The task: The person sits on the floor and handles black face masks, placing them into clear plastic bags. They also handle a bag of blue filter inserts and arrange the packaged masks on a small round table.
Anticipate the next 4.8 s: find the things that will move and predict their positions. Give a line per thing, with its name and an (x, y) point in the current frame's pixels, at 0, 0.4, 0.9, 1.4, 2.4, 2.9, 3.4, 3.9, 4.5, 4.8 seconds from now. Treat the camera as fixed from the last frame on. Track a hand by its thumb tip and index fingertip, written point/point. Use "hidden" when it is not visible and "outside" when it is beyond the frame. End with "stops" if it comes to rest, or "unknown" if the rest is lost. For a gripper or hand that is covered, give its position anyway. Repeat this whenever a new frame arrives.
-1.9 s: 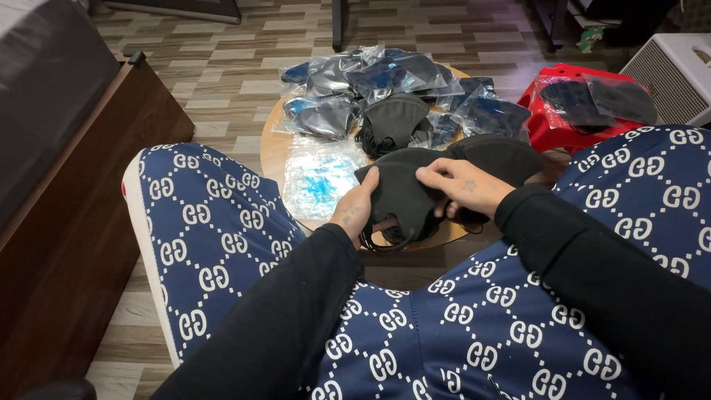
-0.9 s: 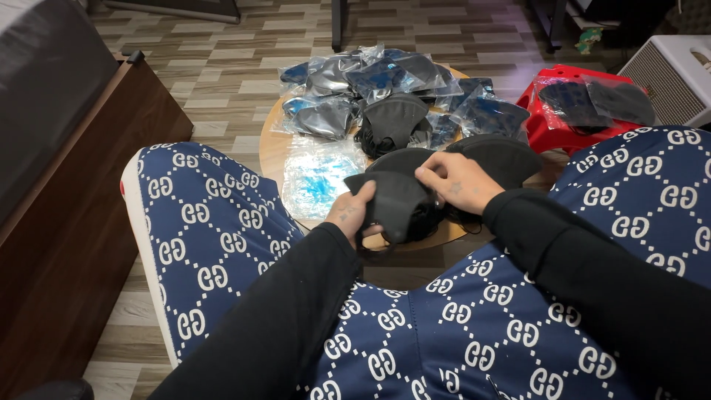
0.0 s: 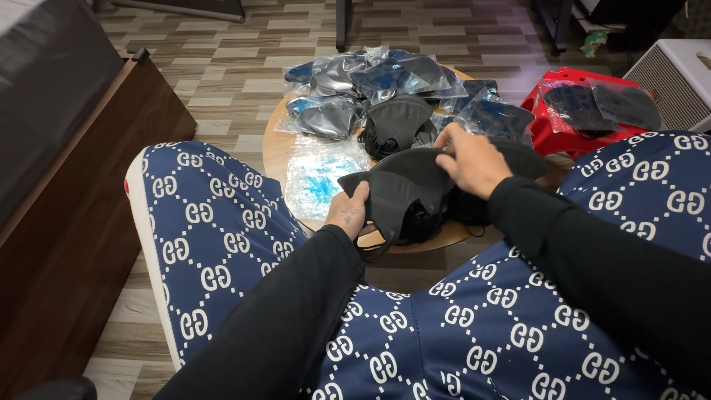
stack of black face masks: (389, 198) (369, 190) (390, 196) (401, 197) (404, 192) (385, 195) (383, 196) (376, 192) (401, 193) (401, 190)
black face mask: (505, 161) (445, 177) (405, 188) hidden hidden hidden hidden hidden hidden hidden
black face mask: hidden hidden hidden hidden hidden (504, 161) (507, 162) (402, 188) hidden hidden
left hand: (370, 179)/(364, 193) (350, 176)/(348, 189) (377, 158)/(374, 182) (393, 165)/(392, 185) (394, 171)/(390, 184) (369, 180)/(363, 190) (368, 181)/(361, 190) (376, 171)/(373, 183) (386, 154)/(379, 182) (373, 146)/(386, 158)
right hand: (439, 161)/(441, 147) (466, 160)/(463, 151) (423, 178)/(429, 173) (421, 175)/(425, 172) (412, 165)/(410, 173) (426, 182)/(433, 151) (435, 158)/(441, 145) (424, 172)/(419, 169) (420, 177)/(428, 169) (410, 171)/(411, 183)

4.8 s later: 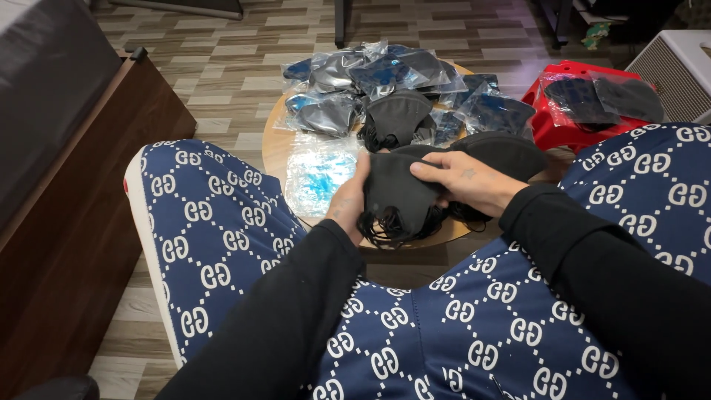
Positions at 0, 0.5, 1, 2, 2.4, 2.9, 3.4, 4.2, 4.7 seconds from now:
stack of black face masks: (400, 187) (398, 183) (374, 185) (369, 182) (385, 190) (401, 190) (401, 182) (382, 186) (379, 186)
black face mask: hidden hidden (501, 156) (437, 166) (399, 183) hidden hidden hidden hidden
left hand: (370, 143)/(384, 155) (369, 145)/(384, 155) (352, 174)/(348, 182) (348, 171)/(344, 180) (388, 167)/(383, 174) (381, 161)/(378, 177) (359, 142)/(379, 136) (367, 171)/(361, 182) (360, 176)/(354, 184)
right hand: (409, 168)/(410, 179) (405, 161)/(406, 176) (415, 178)/(419, 147) (452, 137)/(449, 136) (413, 164)/(417, 160) (414, 165)/(417, 170) (411, 160)/(412, 180) (419, 172)/(425, 147) (426, 152)/(431, 142)

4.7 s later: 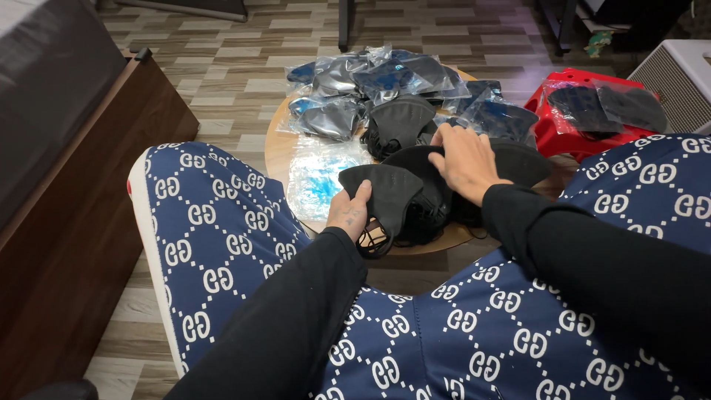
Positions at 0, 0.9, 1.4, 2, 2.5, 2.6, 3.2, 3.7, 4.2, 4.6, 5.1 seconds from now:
stack of black face masks: (384, 191) (397, 197) (408, 195) (407, 191) (380, 190) (380, 190) (382, 193) (374, 187) (396, 196) (407, 194) (409, 191)
black face mask: (513, 162) (409, 188) hidden hidden hidden hidden hidden hidden hidden hidden hidden
black face mask: hidden hidden hidden hidden hidden (510, 163) (511, 162) (439, 181) (407, 190) hidden hidden
left hand: (366, 180)/(359, 188) (401, 176)/(392, 180) (398, 163)/(392, 183) (364, 156)/(386, 154) (362, 179)/(359, 191) (358, 180)/(353, 190) (357, 184)/(350, 193) (360, 175)/(353, 184) (399, 173)/(392, 181) (392, 168)/(388, 185) (365, 153)/(385, 146)
right hand: (432, 157)/(438, 148) (427, 175)/(433, 169) (428, 173)/(432, 177) (421, 167)/(417, 188) (422, 165)/(425, 163) (423, 174)/(427, 157) (428, 159)/(433, 148) (466, 150)/(462, 155) (423, 179)/(430, 174) (424, 172)/(431, 172) (419, 166)/(416, 188)

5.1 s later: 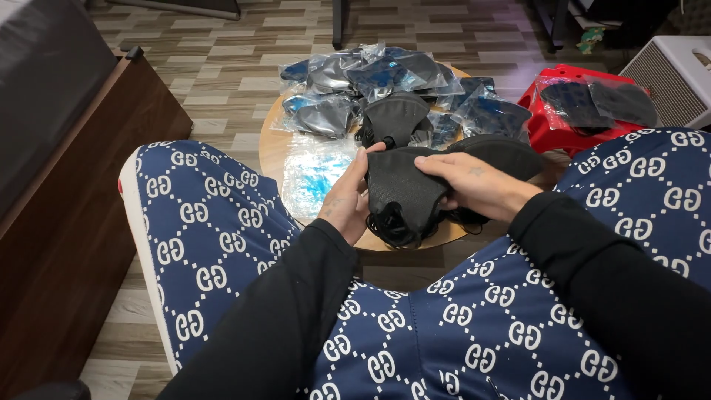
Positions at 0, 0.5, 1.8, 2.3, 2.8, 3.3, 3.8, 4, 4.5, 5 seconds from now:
stack of black face masks: (404, 187) (400, 189) (364, 179) (388, 191) (400, 190) (404, 187) (402, 191) (380, 189) (373, 187) (367, 180)
black face mask: hidden (501, 157) (446, 155) (400, 186) hidden hidden hidden hidden hidden hidden
black face mask: hidden hidden hidden hidden hidden hidden hidden hidden (501, 159) (433, 158)
left hand: (360, 148)/(380, 142) (391, 175)/(384, 186) (352, 170)/(345, 181) (382, 167)/(375, 176) (389, 161)/(381, 176) (359, 146)/(383, 144) (399, 169)/(396, 182) (363, 176)/(359, 187) (363, 176)/(352, 188) (349, 172)/(340, 185)
right hand: (414, 161)/(411, 183) (407, 161)/(410, 179) (476, 134)/(471, 130) (428, 175)/(431, 169) (429, 175)/(434, 190) (417, 165)/(420, 188) (406, 161)/(409, 180) (416, 150)/(418, 171) (418, 178)/(423, 144) (457, 127)/(455, 122)

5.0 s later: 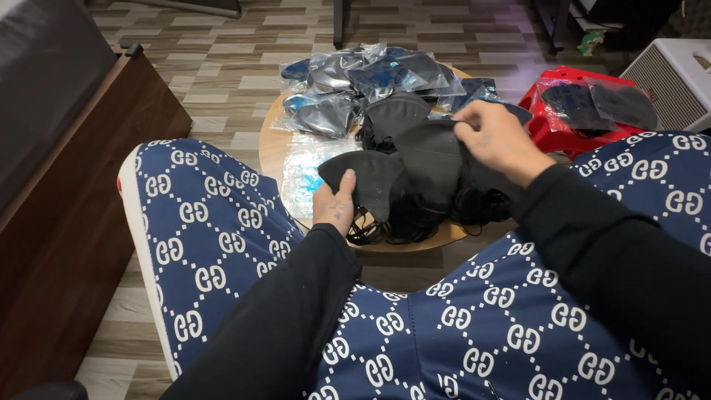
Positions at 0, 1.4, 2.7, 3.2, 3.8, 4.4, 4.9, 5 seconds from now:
stack of black face masks: (367, 180) (403, 189) (377, 192) (379, 192) (379, 193) (403, 190) (406, 184) (408, 184)
black face mask: hidden hidden (504, 158) (504, 160) (400, 189) hidden hidden hidden
left hand: (348, 171)/(340, 184) (392, 161)/(394, 175) (358, 182)/(339, 188) (365, 182)/(342, 188) (374, 168)/(371, 177) (385, 154)/(382, 170) (363, 145)/(386, 140) (362, 144)/(388, 143)
right hand: (458, 127)/(456, 122) (410, 166)/(414, 183) (426, 174)/(433, 147) (423, 162)/(430, 146) (408, 161)/(401, 161) (415, 162)/(421, 159) (417, 152)/(416, 181) (419, 151)/(424, 177)

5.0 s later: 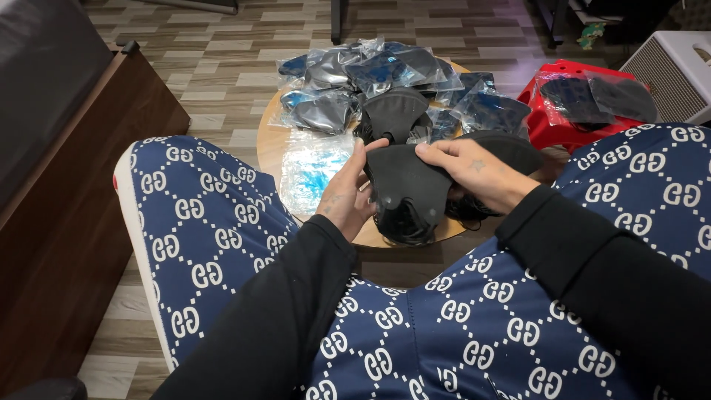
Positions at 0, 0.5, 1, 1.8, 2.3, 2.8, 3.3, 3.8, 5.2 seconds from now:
stack of black face masks: (405, 180) (424, 158) (432, 163) (433, 164) (427, 167) (417, 155) (448, 113) (440, 114) (422, 150)
clear plastic bag: (313, 170) (313, 170) (321, 172) (327, 170) (326, 165) (339, 136) (395, 172) (403, 172) (411, 149)
left hand: (359, 141)/(385, 139) (404, 165)/(397, 159) (332, 181)/(309, 178) (316, 172)/(294, 176) (326, 153)/(310, 147) (365, 130)/(352, 129) (394, 161)/(392, 153) (409, 161)/(411, 148) (423, 139)/(419, 85)
right hand: (417, 147)/(421, 173) (423, 150)/(423, 152) (432, 154)/(434, 151) (431, 154)/(433, 151) (431, 158)/(434, 150) (422, 146)/(418, 136) (462, 105)/(450, 99) (442, 106)/(422, 99) (426, 141)/(454, 143)

